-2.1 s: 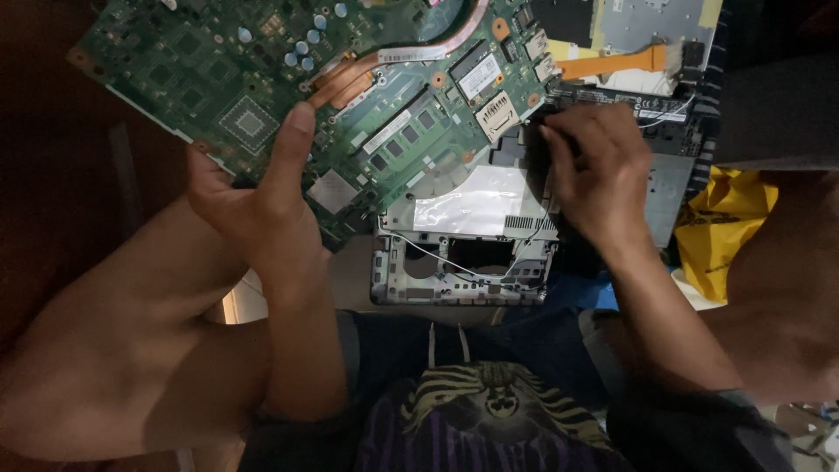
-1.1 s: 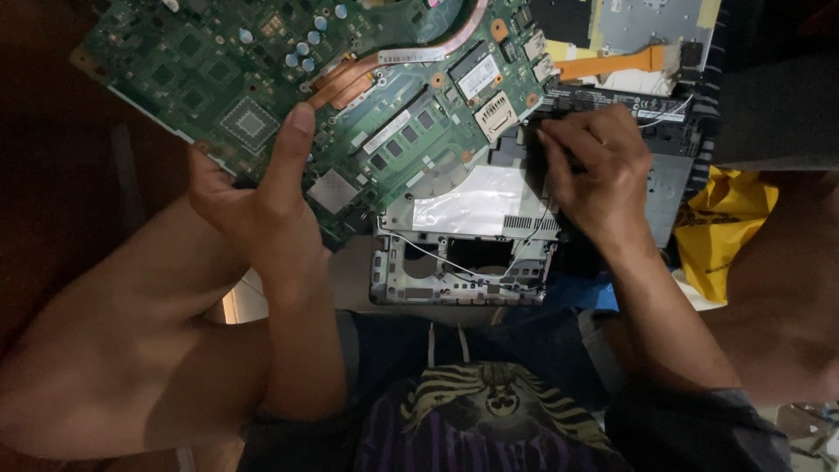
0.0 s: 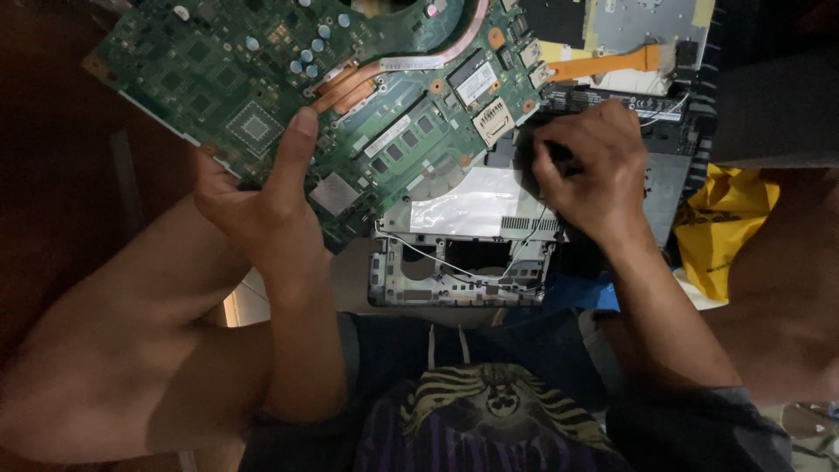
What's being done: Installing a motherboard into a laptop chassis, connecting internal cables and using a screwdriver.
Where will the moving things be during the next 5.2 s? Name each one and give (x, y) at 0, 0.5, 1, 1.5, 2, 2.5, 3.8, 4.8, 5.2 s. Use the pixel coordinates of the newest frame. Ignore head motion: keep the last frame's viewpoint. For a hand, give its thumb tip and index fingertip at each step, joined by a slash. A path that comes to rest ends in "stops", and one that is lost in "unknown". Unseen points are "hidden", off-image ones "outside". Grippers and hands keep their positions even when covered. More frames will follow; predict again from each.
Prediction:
green laptop motherboard with copper heat pipe: (338, 100) (339, 100) (340, 99) (341, 99) (341, 99) (340, 99) (341, 101) (356, 99) (361, 101)
left hand: (298, 124)/(260, 113) (296, 124)/(260, 117) (298, 124)/(257, 113) (297, 123)/(259, 106) (296, 122)/(260, 112) (297, 122)/(259, 109) (299, 124)/(261, 113) (315, 121)/(278, 110) (321, 123)/(289, 109)
right hand: (541, 147)/(539, 136) (543, 146)/(541, 137) (539, 146)/(540, 137) (539, 146)/(538, 139) (538, 147)/(540, 141) (537, 148)/(536, 143) (536, 152)/(536, 143) (611, 188)/(617, 147) (607, 204)/(607, 174)

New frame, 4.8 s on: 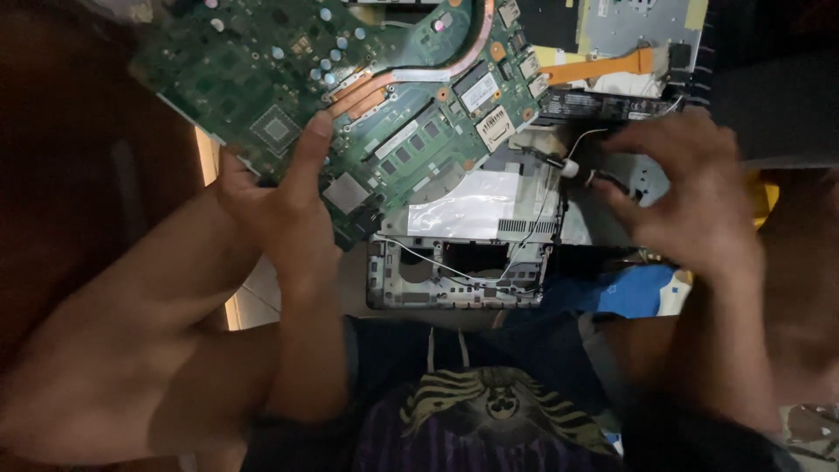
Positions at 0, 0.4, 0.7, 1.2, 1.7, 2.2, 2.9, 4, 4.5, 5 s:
green laptop motherboard with copper heat pipe: (355, 105) (360, 107) (371, 109) (471, 123) (509, 146) (511, 153) (512, 150) (511, 145) (505, 141) (518, 152)
black and white screwdriver: (593, 176) (591, 190) (595, 195) (690, 172) (669, 173) (663, 187) (619, 201) (592, 220) (591, 217) (600, 217)
left hand: (315, 127)/(279, 117) (321, 129)/(290, 116) (330, 133)/(299, 121) (435, 134)/(410, 123) (480, 159)/(456, 135) (486, 167)/(461, 142) (487, 175)/(467, 158) (484, 173)/(459, 159) (481, 170)/(456, 154) (492, 177)/(475, 163)
right hand: (611, 189)/(616, 149) (607, 205)/(606, 175) (602, 209)/(606, 178) (705, 204)/(710, 155) (667, 196)/(714, 154) (667, 209)/(735, 171) (623, 216)/(678, 203) (599, 238)/(655, 214) (582, 239)/(641, 210) (615, 247)/(651, 221)

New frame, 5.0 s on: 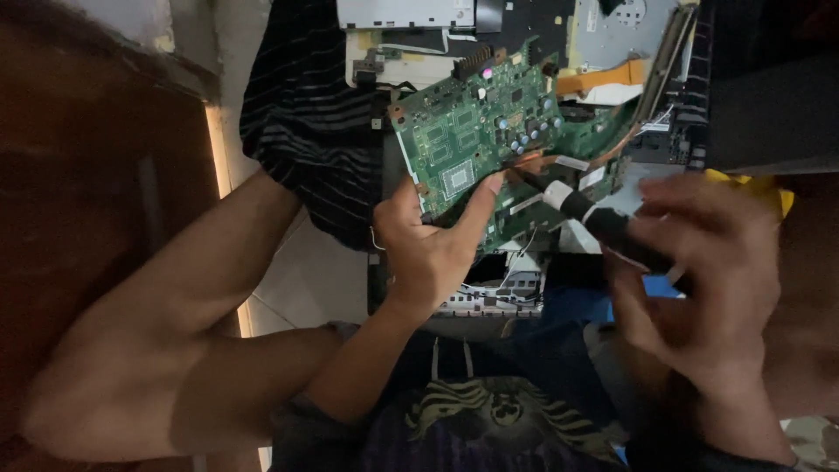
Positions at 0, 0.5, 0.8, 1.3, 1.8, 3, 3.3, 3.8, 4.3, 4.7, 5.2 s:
black and white screwdriver: (598, 222) (582, 218) (592, 217) (601, 219) (596, 214) (593, 225) (589, 227) (584, 226) (585, 224) (567, 223) (582, 213)
left hand: (491, 184)/(474, 171) (488, 183)/(473, 173) (480, 179)/(458, 175) (487, 183)/(462, 184) (481, 179)/(456, 164) (486, 186)/(461, 179) (489, 186)/(464, 184) (485, 186)/(463, 170) (483, 183)/(459, 165) (484, 180)/(461, 169) (480, 172)/(456, 161)
right hand: (613, 251)/(646, 225) (606, 249)/(602, 240) (579, 238)/(638, 217) (598, 237)/(662, 221) (582, 246)/(661, 185) (586, 247)/(656, 223) (600, 258)/(637, 217) (601, 254)/(629, 223) (575, 247)/(639, 223) (561, 250)/(590, 216) (562, 236)/(613, 186)

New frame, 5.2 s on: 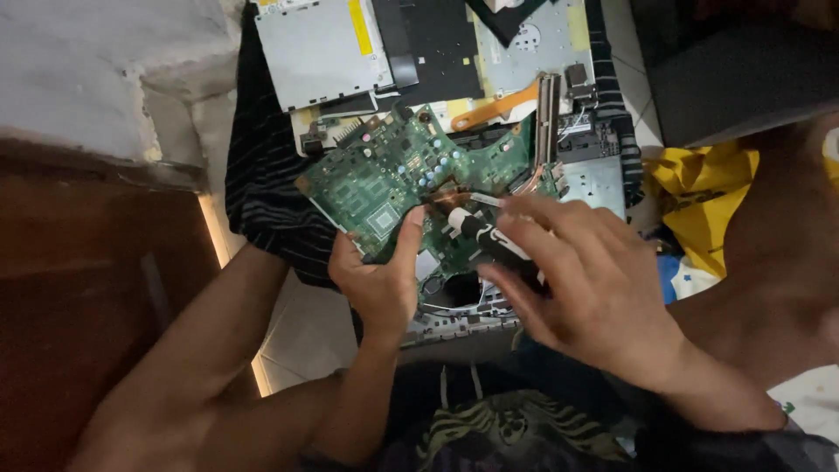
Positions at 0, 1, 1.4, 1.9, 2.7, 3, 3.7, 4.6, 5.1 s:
black and white screwdriver: (493, 241) (501, 236) (502, 234) (498, 241) (505, 239) (502, 235) (512, 230) (507, 237) (582, 218)
right hand: (485, 263)/(508, 214) (492, 259)/(536, 198) (491, 261)/(530, 219) (517, 271)/(509, 226) (502, 259)/(544, 229) (528, 257)/(517, 229) (511, 244)/(549, 221) (516, 270)/(531, 234) (577, 238)/(612, 194)

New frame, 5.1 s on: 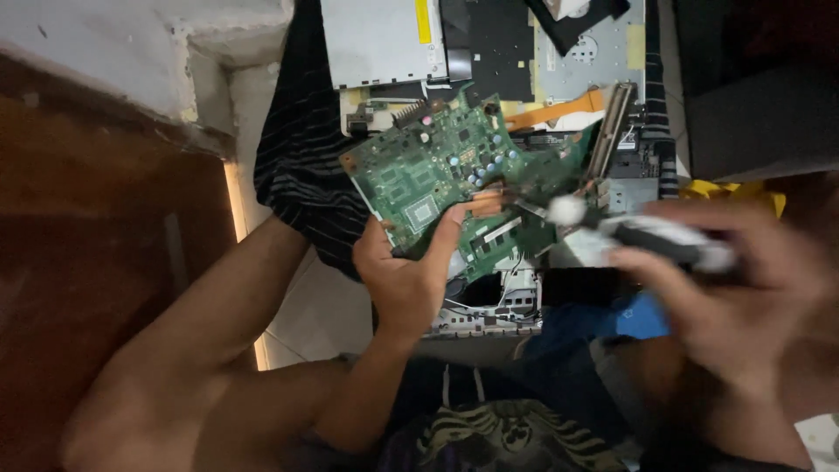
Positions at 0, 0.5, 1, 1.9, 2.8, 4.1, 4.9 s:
green laptop motherboard with copper heat pipe: (475, 186) (473, 190) (475, 196) (492, 208) (519, 173) (546, 162) (549, 164)
black and white screwdriver: (629, 231) (726, 185) (661, 184) (663, 167) (734, 176) (786, 178) (787, 178)
left hand: (454, 216)/(436, 211) (434, 206)/(419, 203) (437, 214)/(423, 204) (458, 226)/(439, 211) (229, 152)/(221, 146) (284, 204)/(275, 210) (288, 207)/(278, 201)
right hand: (619, 251)/(667, 210) (681, 198)/(702, 151) (595, 197)/(633, 156) (610, 171)/(641, 139) (661, 168)/(686, 158) (707, 168)/(728, 151) (714, 174)/(736, 146)

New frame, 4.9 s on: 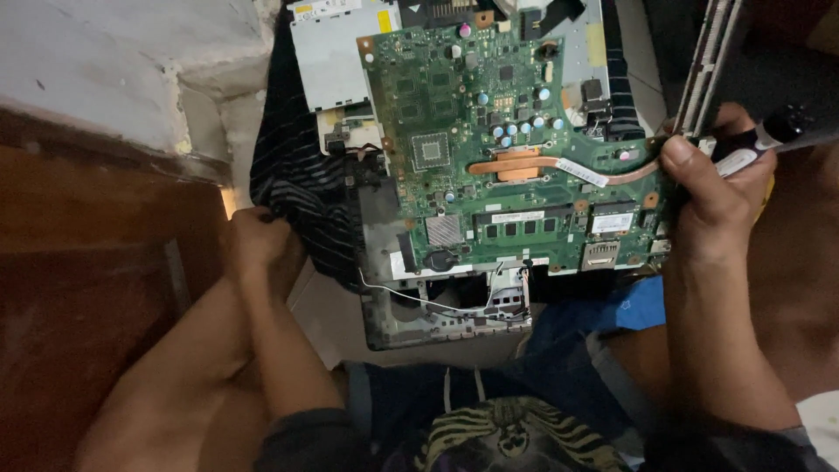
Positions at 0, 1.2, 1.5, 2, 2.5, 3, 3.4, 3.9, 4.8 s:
green laptop motherboard with copper heat pipe: (519, 160) (529, 163) (530, 164) (526, 162) (526, 163) (489, 181) (404, 192) (408, 183) (410, 185)
black and white screwdriver: (749, 151) (752, 148) (752, 146) (756, 143) (759, 147) (721, 162) (704, 139) (647, 194) (648, 191)
left hand: (282, 224)/(273, 219) (284, 226)/(272, 219) (275, 229)/(278, 220) (284, 229)/(280, 219) (282, 228)/(286, 222) (363, 209)/(357, 171) (359, 211)/(347, 188) (355, 196)/(336, 176) (364, 205)/(315, 176)
right hand: (677, 154)/(697, 125) (688, 156)/(717, 115) (688, 154)/(726, 106) (690, 154)/(716, 109) (689, 155)/(706, 122) (648, 168)/(682, 129) (655, 153)/(646, 130) (633, 217)/(637, 198) (630, 210)/(623, 202)

